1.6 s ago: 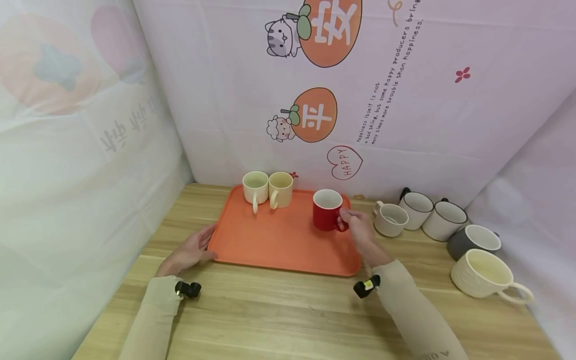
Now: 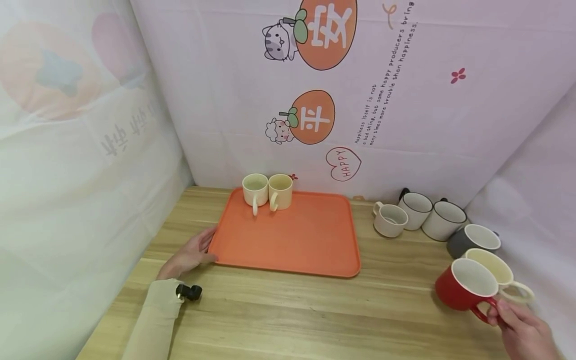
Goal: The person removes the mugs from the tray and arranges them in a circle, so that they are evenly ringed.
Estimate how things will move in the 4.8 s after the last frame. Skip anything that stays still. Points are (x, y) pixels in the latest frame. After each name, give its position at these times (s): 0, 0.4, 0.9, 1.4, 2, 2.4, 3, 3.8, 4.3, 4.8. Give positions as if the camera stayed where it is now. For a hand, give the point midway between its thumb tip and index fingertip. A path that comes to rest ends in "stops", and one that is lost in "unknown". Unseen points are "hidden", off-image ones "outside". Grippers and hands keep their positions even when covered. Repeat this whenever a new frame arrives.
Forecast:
pale yellow mug: (281, 191) (281, 191) (281, 191) (281, 191) (281, 191) (281, 191) (281, 191) (281, 199) (300, 214) (354, 228)
right hand: (500, 302) (503, 310) (499, 312) (505, 303) (427, 239) (334, 212) (283, 204) (287, 208) (313, 219) (368, 234)

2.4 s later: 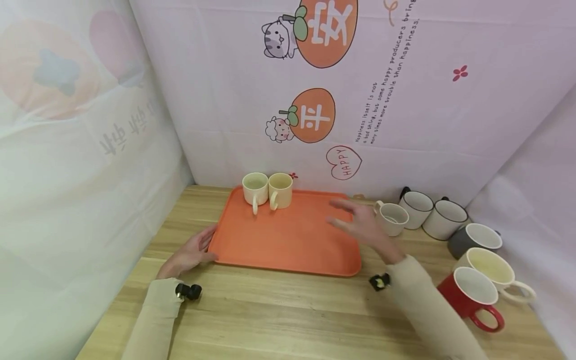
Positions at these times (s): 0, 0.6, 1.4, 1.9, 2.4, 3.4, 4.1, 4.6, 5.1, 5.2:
pale yellow mug: (281, 190) (281, 190) (281, 199) (300, 213) (354, 228) (425, 267) stops
right hand: (334, 211) (283, 203) (287, 208) (314, 218) (368, 234) (431, 279) (430, 279) (427, 276) (430, 288) (432, 287)

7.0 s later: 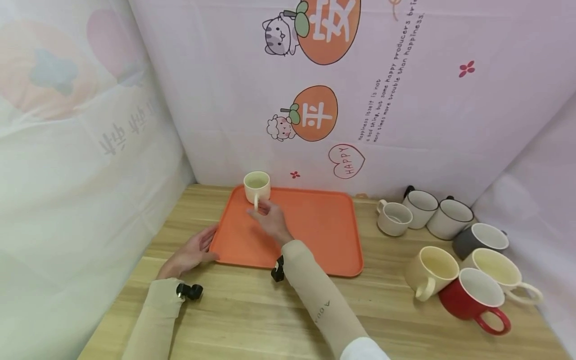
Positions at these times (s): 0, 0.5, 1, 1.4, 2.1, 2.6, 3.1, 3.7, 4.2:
cream mug: (257, 187) (256, 192) (252, 203) (257, 210) (315, 224) (374, 229) (398, 238) (402, 241) hidden
right hand: (257, 204) (255, 208) (250, 217) (259, 225) (317, 240) (366, 242) (385, 243) (386, 245) unknown

